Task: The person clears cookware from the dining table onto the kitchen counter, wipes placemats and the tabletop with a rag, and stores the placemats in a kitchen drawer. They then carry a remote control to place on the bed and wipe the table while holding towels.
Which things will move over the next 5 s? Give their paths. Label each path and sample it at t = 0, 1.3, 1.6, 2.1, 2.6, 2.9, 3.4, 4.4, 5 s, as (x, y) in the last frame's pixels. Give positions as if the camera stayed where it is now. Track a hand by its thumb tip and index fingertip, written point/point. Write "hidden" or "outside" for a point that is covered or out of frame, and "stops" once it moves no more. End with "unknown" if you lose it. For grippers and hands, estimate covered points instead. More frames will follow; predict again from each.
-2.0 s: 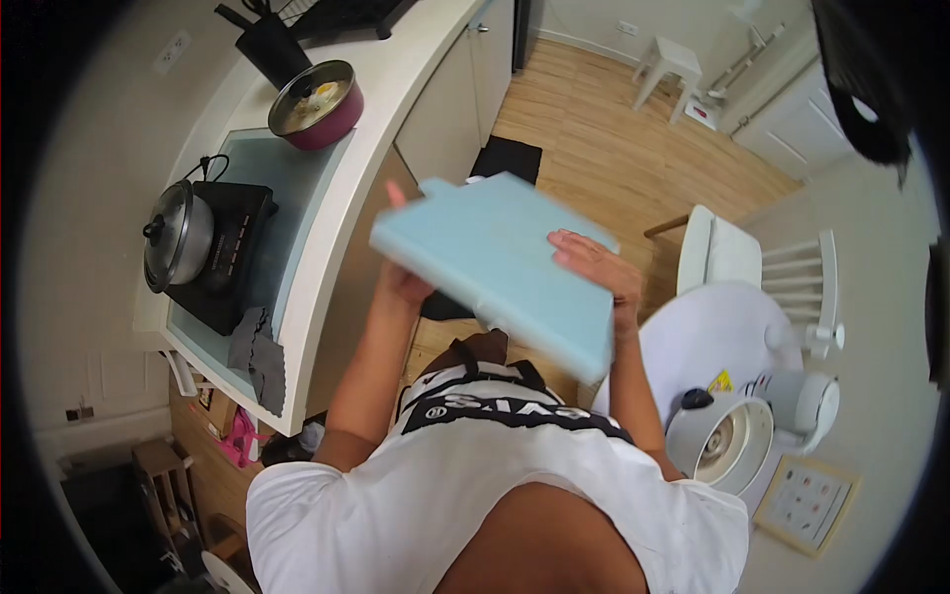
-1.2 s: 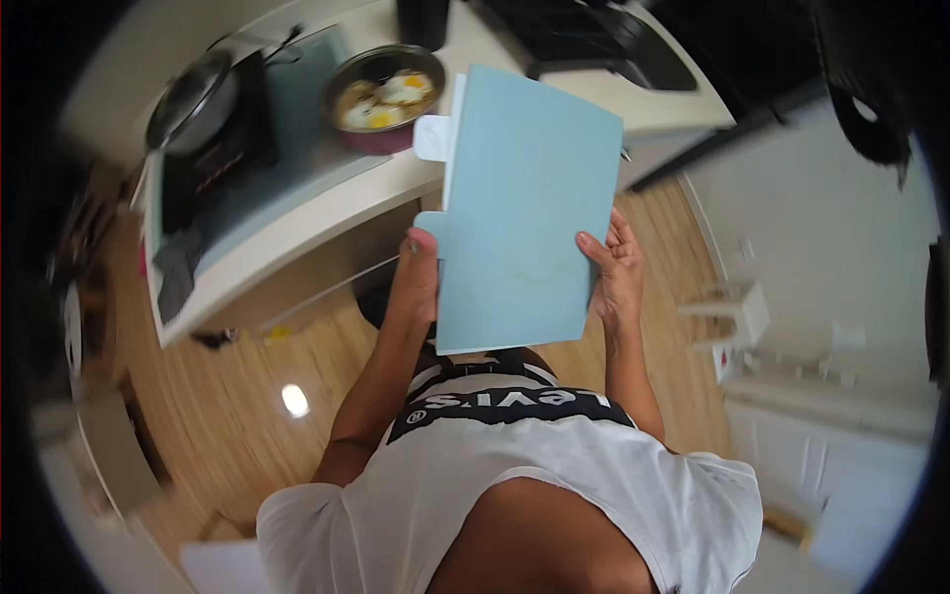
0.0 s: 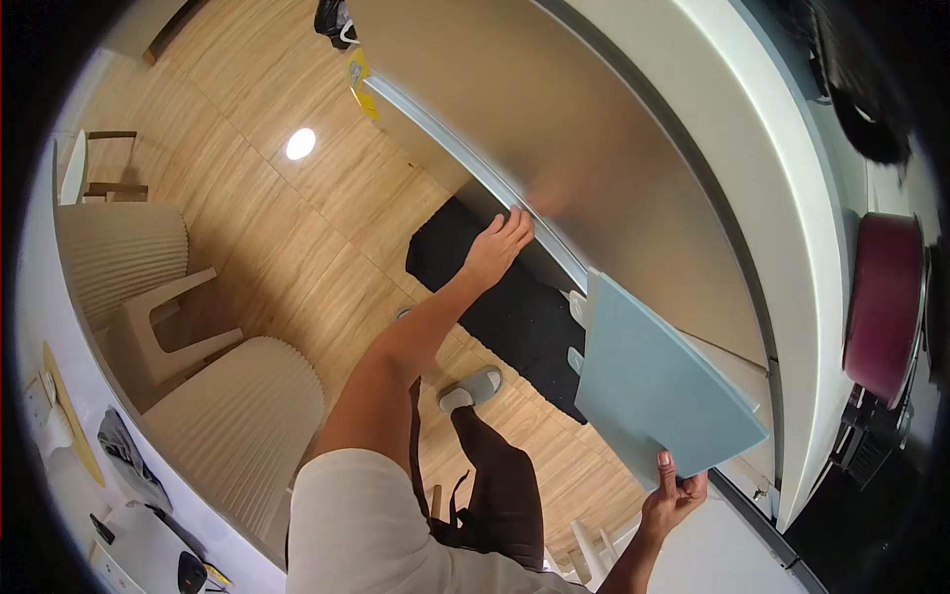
light blue cutting board: (656, 383) (365, 204) (355, 218) (371, 242) (373, 239) (375, 238) (362, 236) (360, 244) (376, 243)
pale mint cutting board: (579, 309) (371, 201) (363, 210) (371, 221) (374, 210) (378, 208) (371, 214) (366, 218) (381, 214)
metal-fronted kitchen drawer: (482, 186) (373, 272) stops
left hand: (512, 237)/(529, 215) (347, 173)/(343, 177) (335, 184)/(333, 185) (339, 191)/(335, 197) (338, 193)/(337, 196) (343, 194)/(341, 195) (338, 198)/(337, 199) (315, 193)/(312, 195) (324, 191)/(321, 193)
right hand: (666, 450)/(675, 446) (384, 215)/(380, 200) (366, 230)/(361, 212) (384, 241)/(381, 223) (402, 233)/(398, 221) (405, 231)/(401, 222) (382, 235)/(379, 221) (384, 243)/(380, 237) (410, 235)/(405, 222)

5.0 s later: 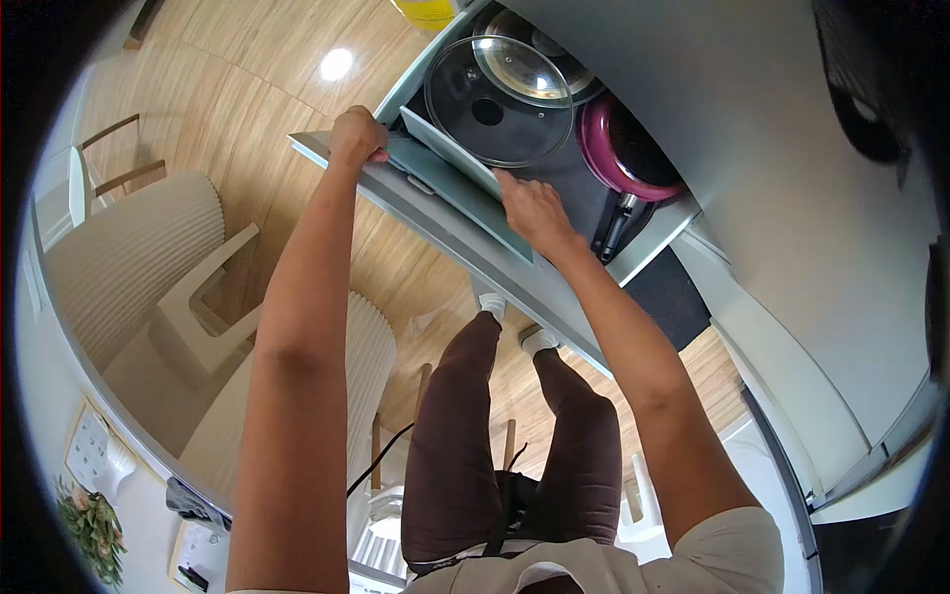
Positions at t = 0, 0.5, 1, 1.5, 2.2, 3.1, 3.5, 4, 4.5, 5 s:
light blue cutting board: (457, 193) (448, 184) (428, 175) (458, 192) (471, 172) (479, 211) (472, 209) (467, 208) (442, 178) (442, 178)
pale mint cutting board: (465, 160) (448, 153) (433, 159) (479, 147) (524, 160) (447, 145) (437, 147) (488, 130) (483, 178) (608, 192)
gray cutting board: (422, 184) (422, 184) (422, 184) (422, 184) (422, 184) (397, 166) (389, 162) (384, 156) (409, 164) (443, 176)
left hand: (375, 133)/(372, 136) (372, 120)/(368, 127) (370, 121)/(366, 125) (374, 128)/(367, 128) (398, 120)/(395, 107) (447, 196)/(441, 187) (448, 195)/(443, 183) (422, 192)/(426, 184) (462, 266)/(448, 174) (568, 326)/(561, 236)
right hand: (508, 189)/(499, 170) (491, 175)/(482, 163) (460, 186)/(454, 170) (540, 201)/(534, 176) (575, 206)/(577, 184) (488, 167)/(482, 149) (483, 172)/(477, 160) (585, 145)/(586, 119) (569, 143)/(558, 129) (629, 258)/(679, 187)

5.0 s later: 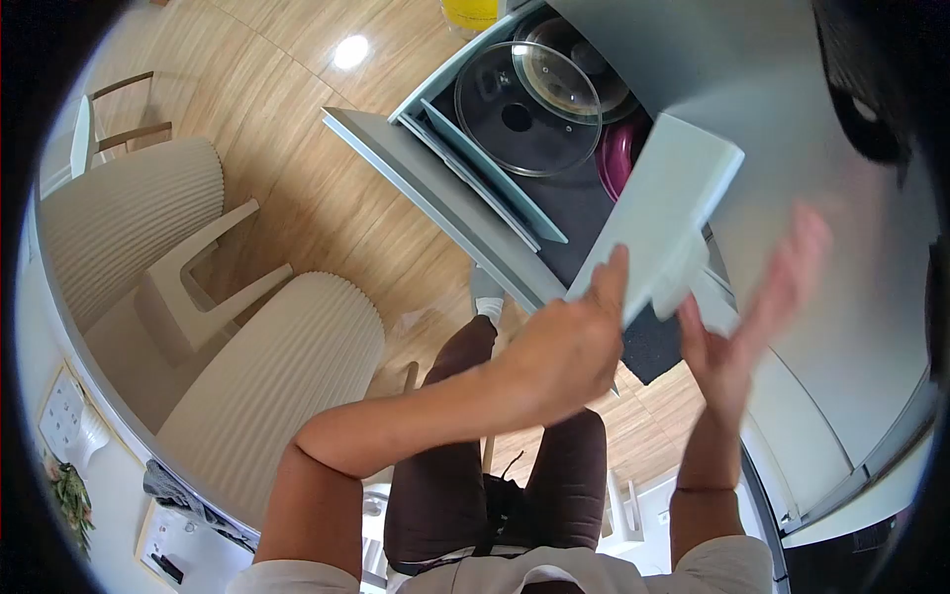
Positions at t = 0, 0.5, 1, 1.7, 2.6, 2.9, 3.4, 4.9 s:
light blue cutting board: (496, 174) (496, 174) (499, 165) (626, 285) (593, 278) (586, 267) (579, 254) (569, 234)
pale mint cutting board: (656, 215) (485, 344) (467, 221) (457, 197) (444, 149) (437, 140) (435, 138) (448, 142)
gray cutting board: (472, 181) (472, 181) (472, 181) (472, 181) (420, 145) (416, 140) (418, 137) (431, 142)
left hand: (604, 336)/(607, 250) (557, 448)/(588, 391) (460, 275)/(481, 240) (435, 251)/(460, 213) (467, 180)/(481, 182) (479, 171)/(500, 170) (480, 172)/(509, 169) (503, 190)/(532, 181)
right hand: (670, 279)/(734, 224) (818, 456)/(813, 351) (544, 203)/(541, 191) (701, 319)/(703, 292) (663, 318)/(661, 291) (659, 306)/(656, 279) (654, 293)/(652, 268) (647, 274)/(647, 249)

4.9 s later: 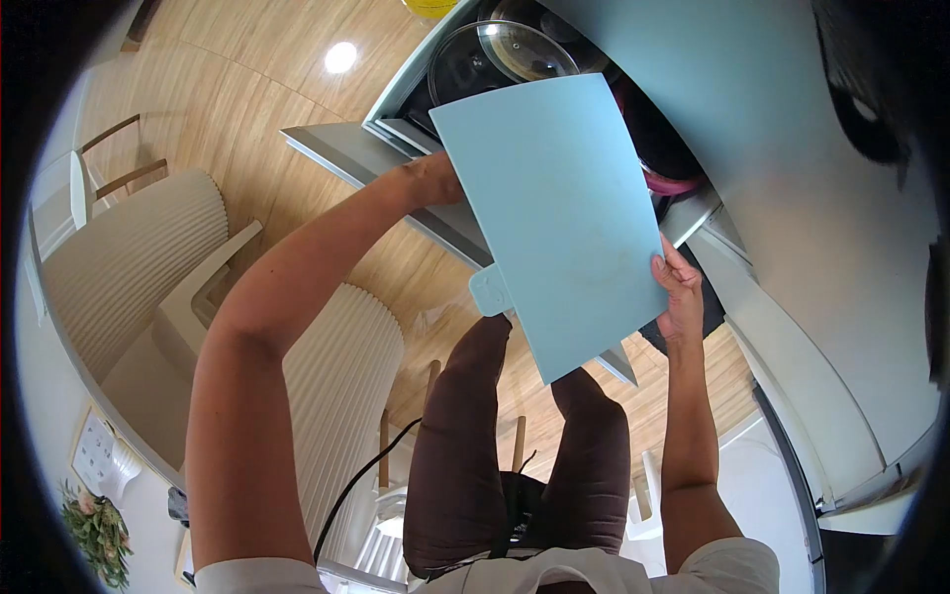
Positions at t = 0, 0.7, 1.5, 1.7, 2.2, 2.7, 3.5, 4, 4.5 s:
light blue cutting board: (552, 220) (512, 191) (569, 170) (556, 175) (501, 185) (455, 161) (442, 159) (447, 157) (478, 181)
pale mint cutting board: (416, 140) (393, 148) (464, 182) (469, 182) (468, 198) (467, 191) (441, 170) (443, 165) (471, 189)
gray cutting board: (398, 143) (381, 154) (471, 200) (473, 199) (468, 206) (466, 201) (436, 177) (437, 171) (462, 196)
left hand: (482, 181)/(513, 167) (478, 169)/(499, 154) (440, 186)/(467, 181) (438, 181)/(472, 174) (444, 187)/(462, 181) (443, 182)/(444, 176) (408, 164)/(406, 150) (398, 148)/(384, 108) (406, 141)/(400, 143)
right hand: (651, 253)/(650, 225) (596, 199)/(586, 182) (631, 206)/(617, 195) (627, 205)/(612, 193) (567, 191)/(552, 189) (512, 182)/(504, 183) (456, 184)/(443, 157) (490, 191)/(475, 161) (540, 225)/(514, 191)

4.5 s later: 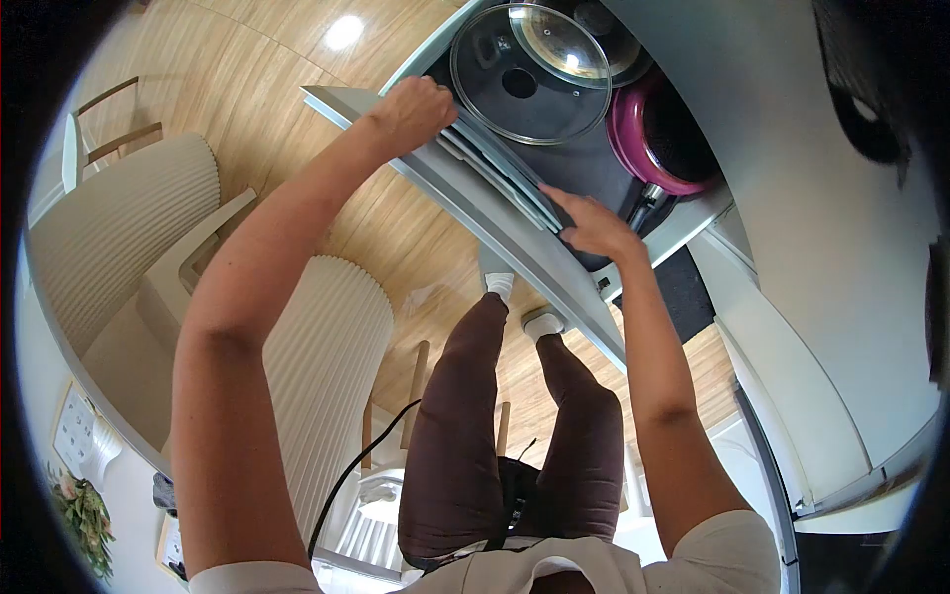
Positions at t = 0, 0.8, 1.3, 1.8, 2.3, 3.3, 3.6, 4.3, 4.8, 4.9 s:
light blue cutting board: (502, 160) (515, 155) (496, 155) (485, 139) (461, 128) (444, 117) (438, 121) (328, 114) stops
pale mint cutting board: (494, 168) (507, 166) (489, 164) (477, 149) (455, 136) (437, 128) (430, 131) (325, 124) stops
gray cutting board: (487, 174) (474, 171) (462, 170) (461, 159) (454, 146) (442, 140) (440, 142) hidden hidden hidden
metal-fronted kitchen drawer: (481, 208) (481, 208) (481, 208) (481, 208) (481, 208) (481, 208) (481, 208) (439, 200) (419, 158) (432, 141)
left hand: (432, 112)/(425, 113) (406, 86)/(397, 89) (391, 83)/(384, 79) (390, 79)/(384, 80) (416, 91)/(406, 90) (396, 86)/(393, 88) (397, 87)/(389, 89) (357, 76)/(288, 54) (435, 116)/(339, 84) (457, 93)/(349, 67)
right hand: (559, 211)/(536, 174) (555, 239)/(546, 197) (533, 203)/(535, 208) (535, 185)/(539, 195) (493, 175)/(499, 153) (491, 184)/(489, 171) (500, 196)/(494, 187) (504, 203)/(501, 173) (537, 247)/(538, 221) (558, 230)/(562, 211)

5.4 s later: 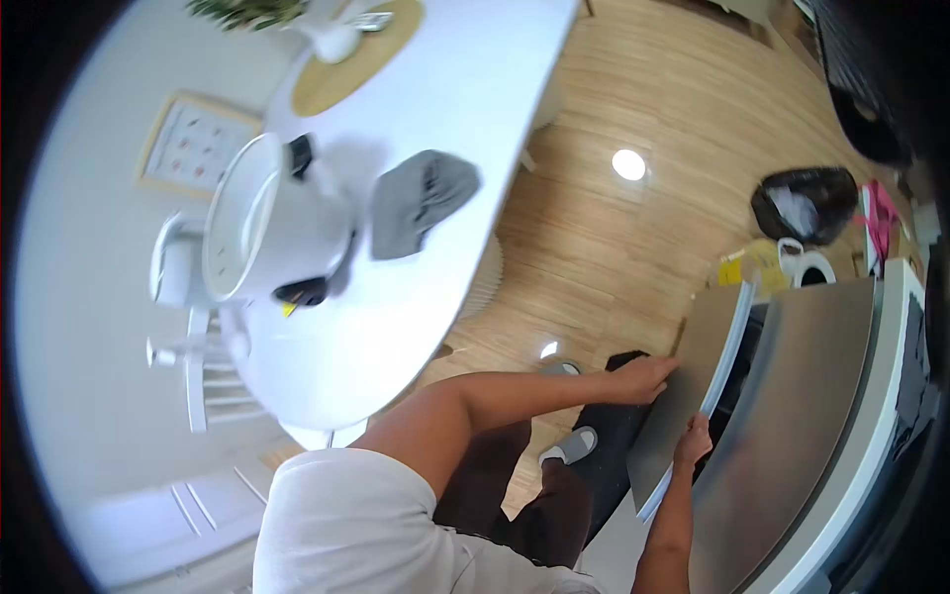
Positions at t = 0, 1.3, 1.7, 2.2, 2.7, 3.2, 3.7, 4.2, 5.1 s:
metal-fronted kitchen drawer: (692, 389) (474, 417) stops
white rice cooker: (279, 223) (321, 251) (240, 306) (182, 297) (265, 356) (289, 354) (272, 347) (267, 346) (289, 330)
small yellow packet: (289, 309) hidden hidden (287, 294) (336, 261) (288, 217) (298, 210) stops
gray rag: (420, 200) (420, 200) (420, 200) (420, 200) (420, 200) (420, 200) (441, 124) (391, 441) (435, 297)
left hand: (663, 384)/(680, 357) (233, 348)/(235, 304) (181, 425)/(196, 398) (135, 402)/(136, 400) (202, 430)/(201, 405) (235, 425)/(234, 399) (220, 410)/(226, 393) (204, 399)/(227, 390) (380, 503)/(379, 480)
right hand: (695, 420)/(695, 419) (470, 292)/(462, 262) (393, 182)/(376, 152) (275, 293)/(284, 256) (328, 263)/(335, 253) (272, 221)/(274, 212) (356, 151)/(352, 124) (335, 446)/(309, 436) outside

